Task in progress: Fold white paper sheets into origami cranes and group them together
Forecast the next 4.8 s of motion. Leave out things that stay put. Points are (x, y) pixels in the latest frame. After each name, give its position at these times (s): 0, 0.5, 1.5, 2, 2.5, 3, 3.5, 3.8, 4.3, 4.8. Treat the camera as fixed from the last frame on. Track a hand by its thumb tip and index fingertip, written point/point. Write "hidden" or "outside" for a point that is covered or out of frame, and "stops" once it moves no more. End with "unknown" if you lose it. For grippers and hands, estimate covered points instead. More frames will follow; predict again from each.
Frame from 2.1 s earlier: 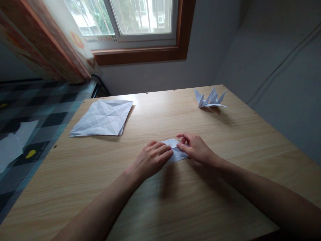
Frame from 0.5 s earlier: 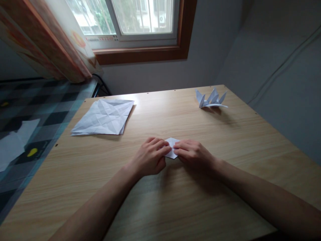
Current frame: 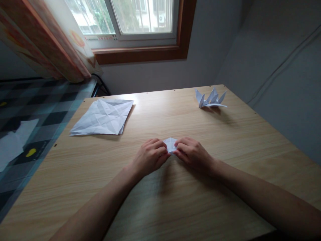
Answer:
white origami crane: (171, 145) (171, 146) (176, 149) (175, 151) (175, 147) (169, 141) (170, 145) (169, 135) (170, 142) (171, 137)
left hand: (170, 154)/(165, 157) (165, 154)/(172, 153) (170, 159)/(175, 153) (171, 156)/(176, 153) (167, 147)/(164, 137) (171, 146)/(172, 147) (170, 142)/(170, 147) (169, 132)/(166, 140) (169, 134)/(163, 140) (170, 138)/(162, 132)
right hand: (174, 152)/(177, 154) (177, 148)/(175, 150) (180, 143)/(175, 142) (177, 149)/(175, 148) (176, 146)/(175, 140) (173, 145)/(177, 139) (169, 143)/(173, 146) (169, 132)/(169, 137) (169, 134)/(172, 138) (177, 132)/(178, 131)

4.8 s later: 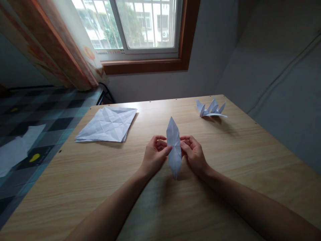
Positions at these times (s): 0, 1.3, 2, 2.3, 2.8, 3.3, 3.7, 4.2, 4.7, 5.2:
left hand: (173, 147)/(165, 141) (170, 143)/(172, 152) (174, 147)/(174, 143) (173, 147)/(173, 149) (178, 149)/(176, 150) (171, 145)/(171, 141) (170, 152)/(174, 144) (175, 148)/(170, 150) (174, 147)/(172, 147) (168, 142)/(169, 144)
right hand: (180, 142)/(181, 141) (177, 152)/(173, 152) (177, 149)/(174, 143) (178, 146)/(176, 149) (178, 146)/(180, 150) (179, 146)/(179, 141) (181, 150)/(177, 146) (177, 147)/(181, 148) (176, 149)/(180, 143) (179, 153)/(172, 148)

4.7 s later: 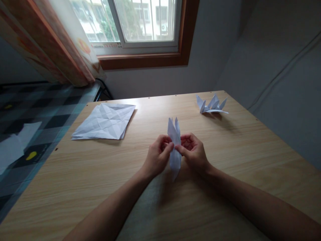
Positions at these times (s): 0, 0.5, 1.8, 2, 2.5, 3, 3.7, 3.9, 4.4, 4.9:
white origami crane: (175, 145) (169, 146) (171, 138) (173, 140) (176, 137) (175, 137) (168, 144) (168, 148) (175, 154) (173, 153)
left hand: (173, 144)/(171, 145) (167, 139)/(168, 142) (173, 145)/(172, 142) (173, 144)/(170, 142) (181, 152)/(175, 146) (173, 144)/(167, 143) (171, 141)/(168, 144) (167, 137)/(164, 149) (175, 143)/(172, 152) (175, 145)/(173, 150)
right hand: (175, 147)/(180, 141) (179, 150)/(172, 146) (176, 144)/(176, 141) (176, 144)/(179, 146) (172, 153)/(178, 147) (176, 146)/(180, 140) (172, 153)/(175, 144) (174, 154)/(176, 144) (181, 150)/(183, 144) (180, 150)/(180, 146)

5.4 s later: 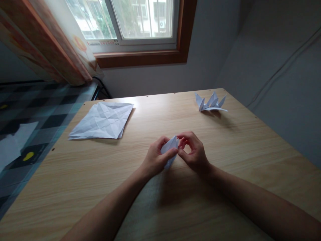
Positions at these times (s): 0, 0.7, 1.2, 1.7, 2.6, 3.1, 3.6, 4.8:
white origami crane: (171, 149) (171, 148) (169, 148) (169, 148) (177, 139) (172, 141) (174, 143) (175, 131)
left hand: (177, 149)/(173, 148) (177, 148)/(171, 148) (176, 147)/(173, 148) (175, 148)/(172, 152) (171, 145)/(167, 142) (177, 150)/(172, 152) (175, 151)/(174, 156) (155, 132)/(152, 137)
right hand: (179, 148)/(177, 139) (179, 148)/(177, 140) (178, 147)/(179, 148) (176, 144)/(176, 145) (182, 138)/(185, 143) (177, 153)/(176, 147) (174, 154)/(177, 143) (196, 127)/(199, 131)

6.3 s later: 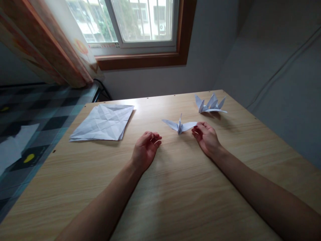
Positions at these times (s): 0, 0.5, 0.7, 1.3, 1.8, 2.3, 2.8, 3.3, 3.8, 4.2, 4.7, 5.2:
white origami crane: (180, 127) (192, 110) stops
creased white paper sheet: (105, 123) (105, 123) (105, 123) (105, 123) (99, 121) (109, 118) (144, 134) (167, 151) (176, 152) stops
stack of creased white paper: (104, 125) (104, 125) (104, 125) (104, 125) (98, 124) (108, 121) stops
left hand: (152, 133)/(152, 137) (152, 133)/(152, 138) (151, 134)/(152, 138) (131, 131)/(122, 123) (118, 135)/(115, 136) (115, 133)/(112, 137) (158, 152)/(158, 154) (163, 160)/(164, 141) (180, 163)/(171, 140) (178, 166)/(167, 137) (167, 153)/(155, 129) (157, 154)/(152, 129)
right hand: (196, 122)/(199, 125) (208, 119)/(207, 116) (210, 118)/(207, 117) (206, 117)/(205, 123) (204, 120)/(204, 125) (204, 122)/(204, 127) (204, 123)/(203, 127) (203, 126)/(200, 126) (161, 156)/(164, 123) (160, 156)/(164, 133) (178, 157)/(179, 134) (204, 158)/(194, 140)

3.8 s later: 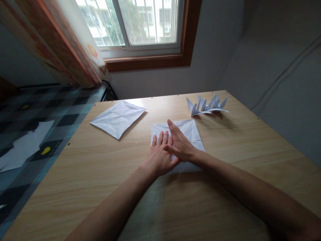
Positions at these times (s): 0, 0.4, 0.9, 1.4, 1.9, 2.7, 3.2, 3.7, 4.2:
creased white paper sheet: (178, 145) (177, 145) (176, 145) (177, 143) (177, 143) (172, 136) stops
left hand: (182, 157)/(174, 136) (180, 159)/(170, 133) (169, 148)/(160, 126) (161, 148)/(157, 126) (155, 183)/(162, 144) (153, 146)/(145, 128) (174, 146)/(172, 130) (176, 146)/(171, 129) (168, 144)/(160, 129)
right hand: (164, 148)/(168, 120) (164, 149)/(167, 129) (180, 151)/(181, 131) (205, 153)/(196, 137) (204, 151)/(194, 140) (198, 140)/(202, 148) (196, 141)/(197, 134) (171, 148)/(168, 126) (179, 148)/(177, 130)

